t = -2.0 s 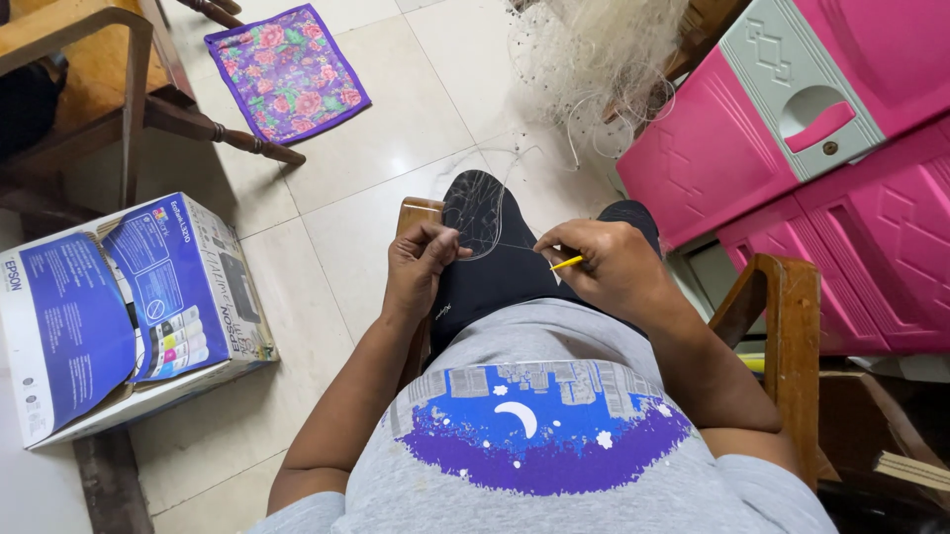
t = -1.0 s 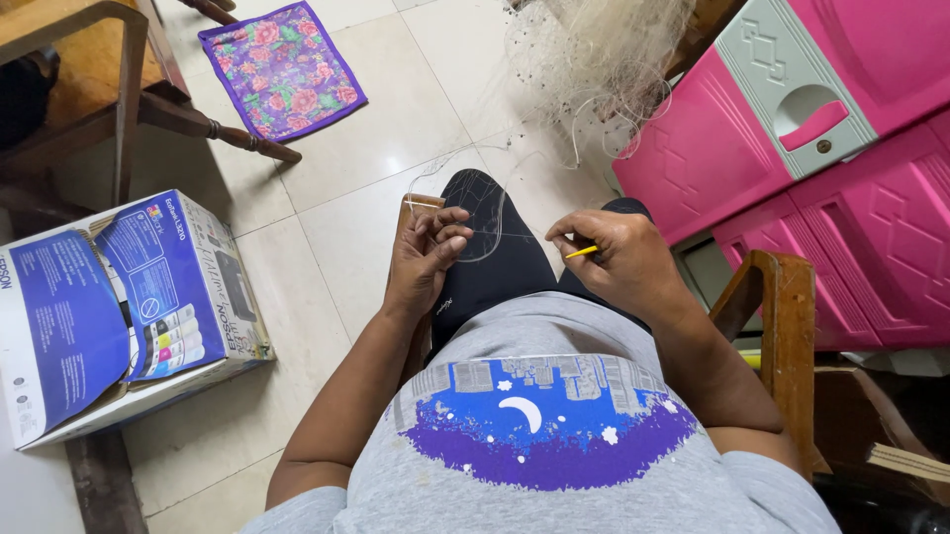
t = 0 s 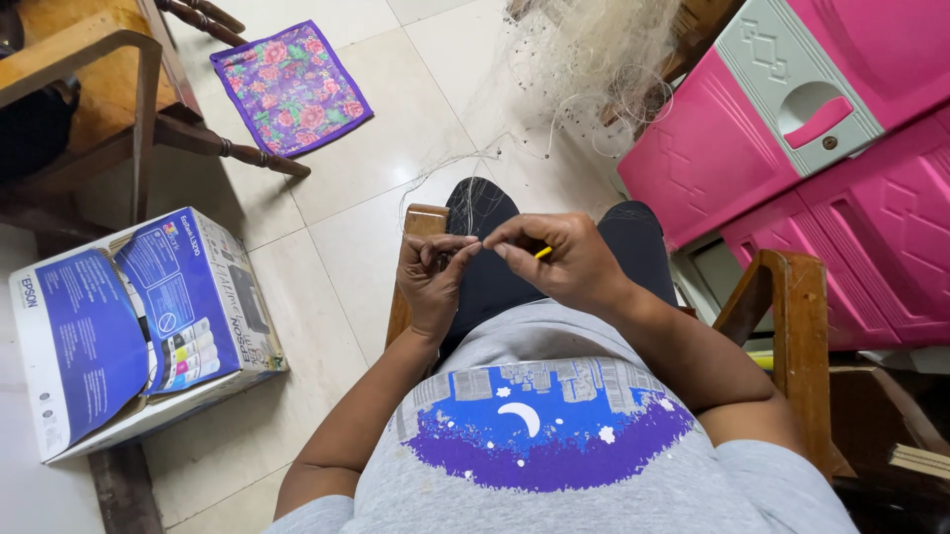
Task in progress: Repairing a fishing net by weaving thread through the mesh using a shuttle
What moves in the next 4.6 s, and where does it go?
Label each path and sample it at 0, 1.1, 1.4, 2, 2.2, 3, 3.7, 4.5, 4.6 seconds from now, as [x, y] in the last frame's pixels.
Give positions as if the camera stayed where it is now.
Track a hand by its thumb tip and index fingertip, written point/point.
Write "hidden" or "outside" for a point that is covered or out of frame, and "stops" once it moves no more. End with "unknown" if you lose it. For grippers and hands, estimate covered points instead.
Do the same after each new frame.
yellow netting shuttle: [543, 252] [490, 237] [463, 259] [572, 248] [572, 308] [597, 293] [570, 312] [558, 265] [575, 283]
translucent fishing net: [469, 208] [474, 212] [476, 203] [468, 207] [472, 208] [478, 214] [490, 219] [488, 216] [483, 215]
left hand: [480, 242]/[438, 258] [481, 247]/[442, 253] [477, 252]/[442, 258] [472, 231]/[432, 241] [484, 236]/[443, 246] [486, 237]/[449, 249] [513, 269]/[467, 260] [474, 240]/[454, 251] [469, 237]/[449, 249]
right hand: [501, 246]/[491, 247] [497, 234]/[506, 223] [466, 259]/[460, 241] [568, 257]/[553, 264] [543, 298]/[524, 271] [572, 271]/[561, 265] [529, 311]/[519, 308] [555, 270]/[537, 235] [565, 288]/[542, 270]

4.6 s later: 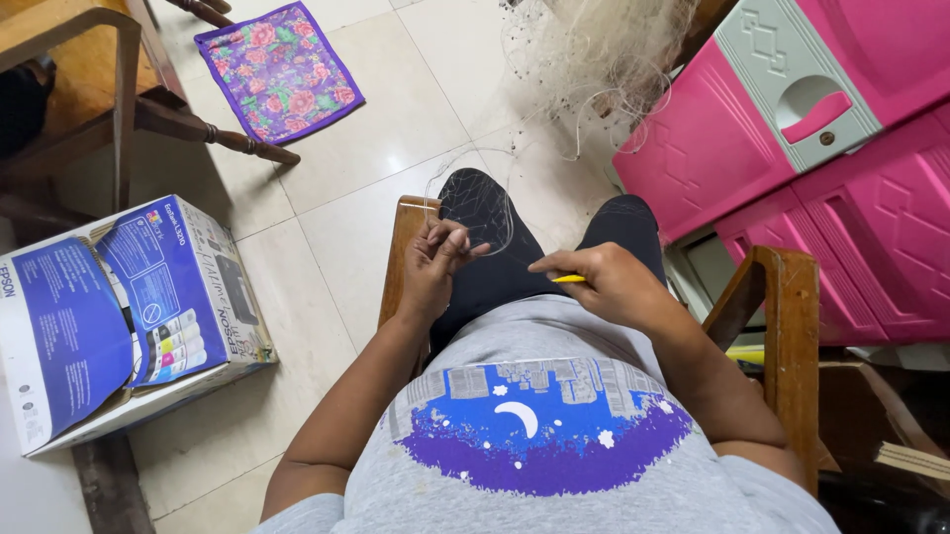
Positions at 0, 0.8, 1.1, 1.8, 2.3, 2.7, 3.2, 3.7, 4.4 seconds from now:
yellow netting shuttle: [570, 279] [545, 255] [504, 226] [498, 245] [478, 264] [515, 251] [570, 239] [609, 260] [529, 249]
left hand: [462, 231]/[441, 242] [479, 243]/[444, 245] [478, 244]/[445, 246] [484, 253]/[453, 248] [479, 250]/[451, 245] [478, 250]/[448, 246] [476, 248]/[443, 246] [479, 250]/[446, 252] [470, 238]/[470, 236]
right hand: [560, 284]/[537, 265] [554, 264]/[529, 213] [526, 228]/[507, 220] [504, 240]/[510, 234] [489, 257]/[485, 252] [504, 248]/[514, 248] [566, 248]/[557, 213] [587, 254]/[580, 251] [538, 255]/[509, 232]

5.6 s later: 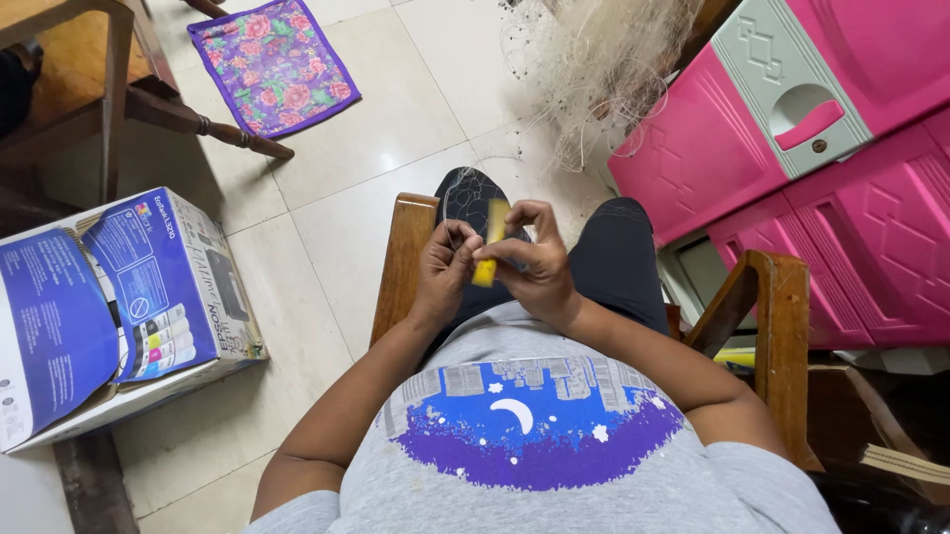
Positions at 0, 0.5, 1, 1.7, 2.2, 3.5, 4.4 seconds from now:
yellow netting shuttle: [491, 245] [623, 256] [547, 299] [621, 343] [737, 454] [510, 197] [497, 205]
translucent fishing net: [472, 199] [481, 214] [504, 222] [508, 214] [506, 223] [461, 198] [473, 203]
left hand: [470, 236]/[469, 233] [458, 229]/[459, 223] [491, 241]/[496, 229] [479, 288]/[482, 287] [472, 306]/[474, 303] [394, 225]/[409, 222] [424, 232]/[440, 233]
right hand: [479, 259]/[478, 251] [615, 267]/[598, 260] [536, 301]/[523, 293] [659, 463]/[529, 302] [628, 490]/[582, 478] [529, 208]/[514, 183] [503, 208]/[498, 206]

